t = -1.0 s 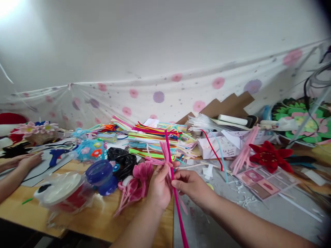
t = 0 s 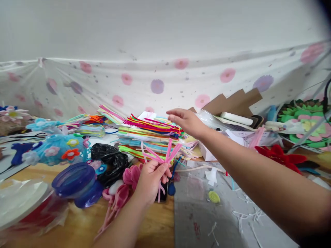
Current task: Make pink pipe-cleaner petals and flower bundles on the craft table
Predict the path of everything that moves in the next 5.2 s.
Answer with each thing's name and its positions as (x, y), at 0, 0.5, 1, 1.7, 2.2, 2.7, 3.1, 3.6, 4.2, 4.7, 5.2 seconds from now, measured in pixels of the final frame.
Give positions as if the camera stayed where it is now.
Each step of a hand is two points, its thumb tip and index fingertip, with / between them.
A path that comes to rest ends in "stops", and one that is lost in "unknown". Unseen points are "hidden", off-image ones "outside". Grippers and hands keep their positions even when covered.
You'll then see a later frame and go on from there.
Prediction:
light pink pipe-cleaner bundle: (165, 164) (229, 201) outside (265, 243) (258, 232) (248, 221) (257, 228) (264, 241) (266, 235) (261, 228) (252, 218)
left hand: (169, 163)/(170, 167) (235, 208)/(230, 215) outside outside (271, 239)/outside (258, 221)/(252, 231) (266, 231)/(264, 239) (269, 245)/outside (266, 239)/(271, 243) (263, 233)/(272, 239) (254, 223)/(261, 228)
right hand: (170, 118)/(166, 115) (254, 200)/(247, 199) outside (282, 247)/outside (271, 238)/(264, 241) (277, 230)/(273, 230) (280, 233)/(273, 232) (272, 230)/(269, 229) (309, 240)/(293, 226) outside/(319, 236) (327, 241)/(310, 226)

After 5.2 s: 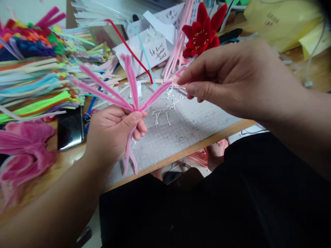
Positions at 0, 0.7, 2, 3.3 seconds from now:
light pink pipe-cleaner bundle: (137, 112) (136, 110) (130, 103) (101, 105)
left hand: (140, 116)/(145, 116) (140, 114)/(145, 115) (134, 107)/(138, 108) (110, 103)/(116, 113)
right hand: (185, 90)/(180, 85) (192, 87)/(186, 87) (198, 94)/(190, 92) unknown

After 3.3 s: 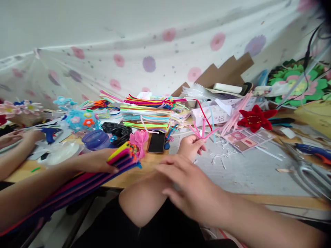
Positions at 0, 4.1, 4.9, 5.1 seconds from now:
light pink pipe-cleaner bundle: (200, 139) (198, 132) (199, 133) (203, 136)
left hand: (205, 140)/(205, 145) (198, 134)/(201, 135) (199, 134)/(200, 134) (206, 135)/(203, 137)
right hand: (165, 186)/(153, 170) outside/(328, 146) outside (307, 161)/(291, 151)

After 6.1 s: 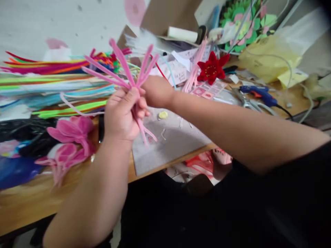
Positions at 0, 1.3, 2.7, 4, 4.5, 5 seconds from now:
light pink pipe-cleaner bundle: (135, 88) (150, 95) (138, 93) stops
left hand: (138, 88)/(143, 94) (156, 91)/(158, 100) (141, 91)/(145, 98) stops
right hand: (147, 94)/(147, 92) (211, 139)/(207, 135) (199, 139)/(196, 135) (195, 139)/(193, 135) stops

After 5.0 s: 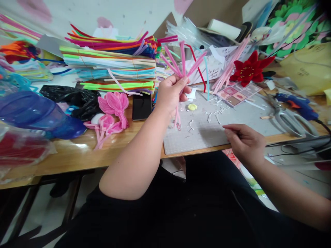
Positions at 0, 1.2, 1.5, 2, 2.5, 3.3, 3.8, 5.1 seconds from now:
left hand: (186, 77)/(189, 82) (189, 73)/(192, 81) (189, 74)/(192, 81) (190, 73)/(193, 82) (191, 73)/(193, 82) (186, 76)/(188, 83) (187, 74)/(189, 81) (188, 70)/(189, 78)

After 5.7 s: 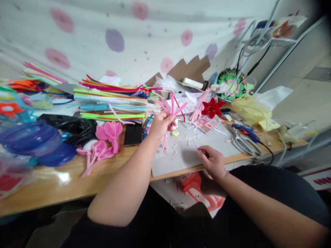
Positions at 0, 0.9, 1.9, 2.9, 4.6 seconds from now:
light pink pipe-cleaner bundle: (172, 116) (188, 133) (189, 140) (191, 145) (157, 139)
left hand: (176, 115)/(175, 118) (194, 132)/(190, 139) (189, 142)/(190, 150) (192, 143)/(192, 151) outside/(95, 238)
right hand: (199, 151)/(197, 150) (190, 133)/(193, 150) (186, 134)/(190, 145) outside (82, 195)/(67, 180)

